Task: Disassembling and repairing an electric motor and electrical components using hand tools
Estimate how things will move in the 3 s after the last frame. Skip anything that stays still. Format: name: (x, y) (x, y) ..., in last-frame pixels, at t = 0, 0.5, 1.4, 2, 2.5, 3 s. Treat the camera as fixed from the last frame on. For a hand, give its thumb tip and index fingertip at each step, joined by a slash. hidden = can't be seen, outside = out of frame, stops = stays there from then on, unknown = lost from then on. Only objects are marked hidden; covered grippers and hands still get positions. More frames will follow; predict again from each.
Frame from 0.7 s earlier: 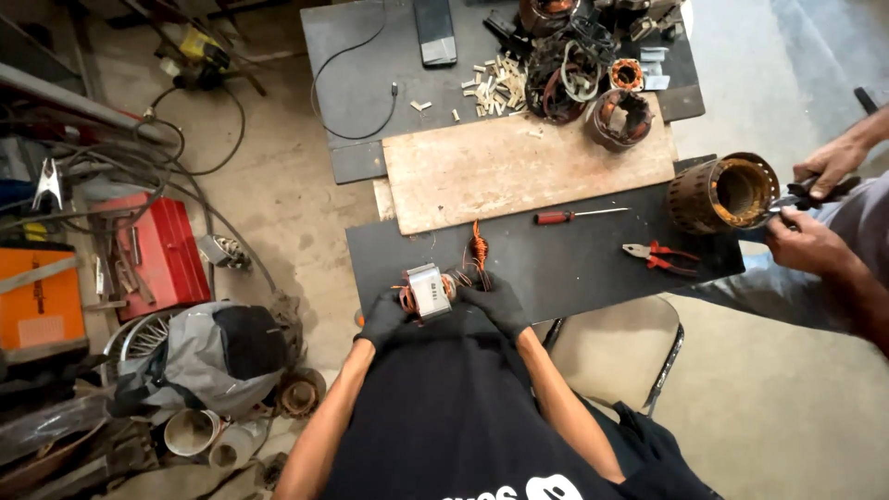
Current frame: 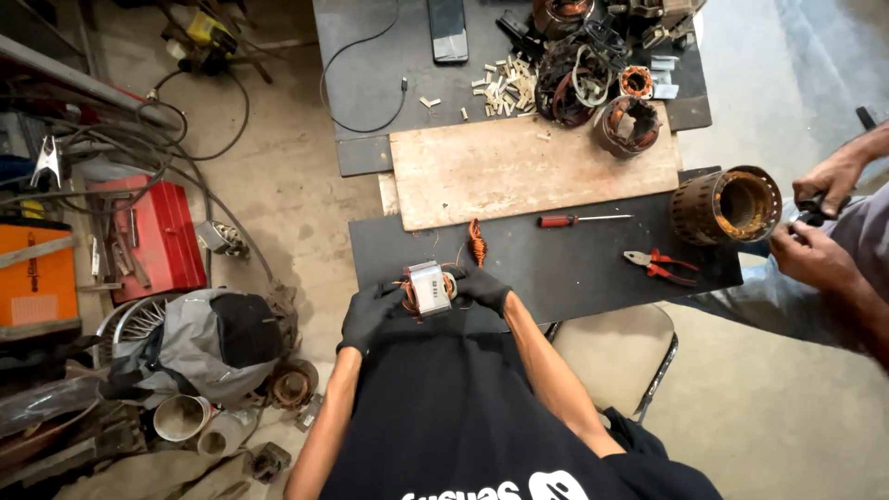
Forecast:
loose copper wire strands: (457, 267) (460, 266) (477, 268) (456, 266) (462, 269) (473, 270)
left hand: (415, 290)/(411, 285) (409, 301)/(409, 294) (419, 288)/(417, 284) (411, 290)/(408, 283) (408, 298)/(407, 292) (420, 302)/(428, 292)
right hand: (438, 291)/(436, 285) (442, 274)/(440, 274) (461, 277)/(466, 268) (432, 283)/(438, 282) (439, 281)/(441, 277) (455, 288)/(450, 278)

